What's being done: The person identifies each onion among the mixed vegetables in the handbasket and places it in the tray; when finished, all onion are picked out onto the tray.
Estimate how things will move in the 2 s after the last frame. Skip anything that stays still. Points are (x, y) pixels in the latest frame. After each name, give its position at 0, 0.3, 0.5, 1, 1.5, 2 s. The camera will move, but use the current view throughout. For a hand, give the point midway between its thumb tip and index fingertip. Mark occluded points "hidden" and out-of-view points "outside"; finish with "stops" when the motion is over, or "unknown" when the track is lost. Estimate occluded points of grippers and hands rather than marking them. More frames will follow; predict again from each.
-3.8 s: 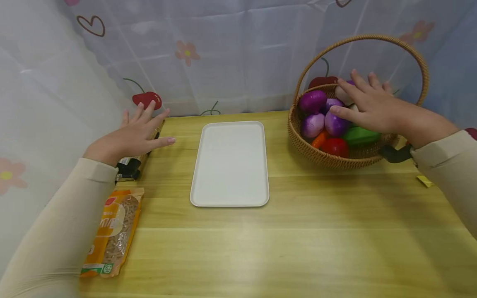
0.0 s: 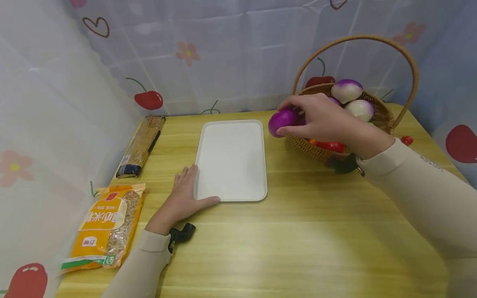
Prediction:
magenta onion: hidden (261, 152) (254, 169) (253, 184) (249, 176) (251, 178)

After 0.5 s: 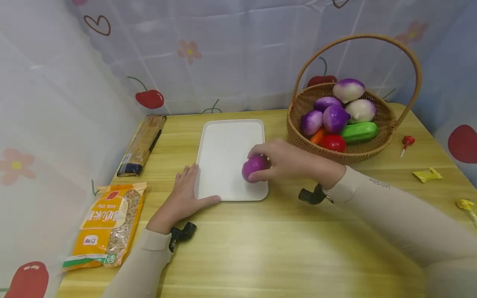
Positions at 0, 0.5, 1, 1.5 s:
magenta onion: (256, 169) (254, 183) (251, 176) (252, 177)
right hand: (252, 170) (249, 183) (250, 169) (266, 132)

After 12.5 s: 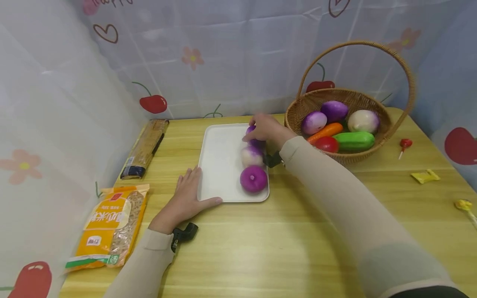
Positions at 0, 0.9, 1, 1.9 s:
right hand: (249, 133) (246, 128) (247, 125) (305, 86)

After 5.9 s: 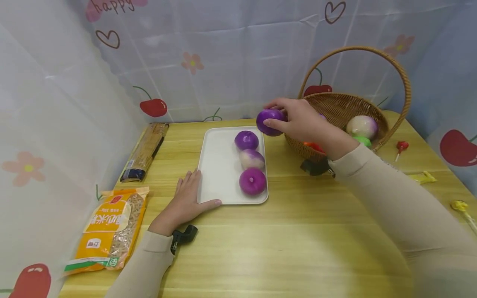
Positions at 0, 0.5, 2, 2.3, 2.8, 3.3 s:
purple onion: (271, 122) (226, 162) (222, 175) (223, 172) stops
right hand: (266, 118) (220, 159) (214, 163) (216, 162) (241, 132) (290, 101)

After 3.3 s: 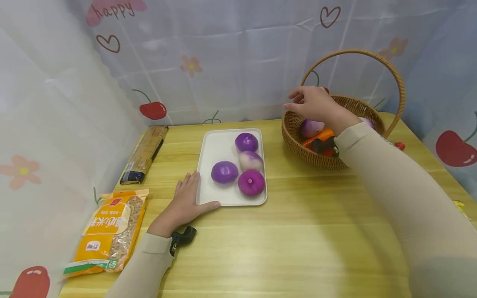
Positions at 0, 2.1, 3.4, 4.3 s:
purple and lilac onion: (312, 127) (311, 124) (287, 111) (222, 144)
right hand: (288, 103) (305, 125) (279, 113) (216, 145)

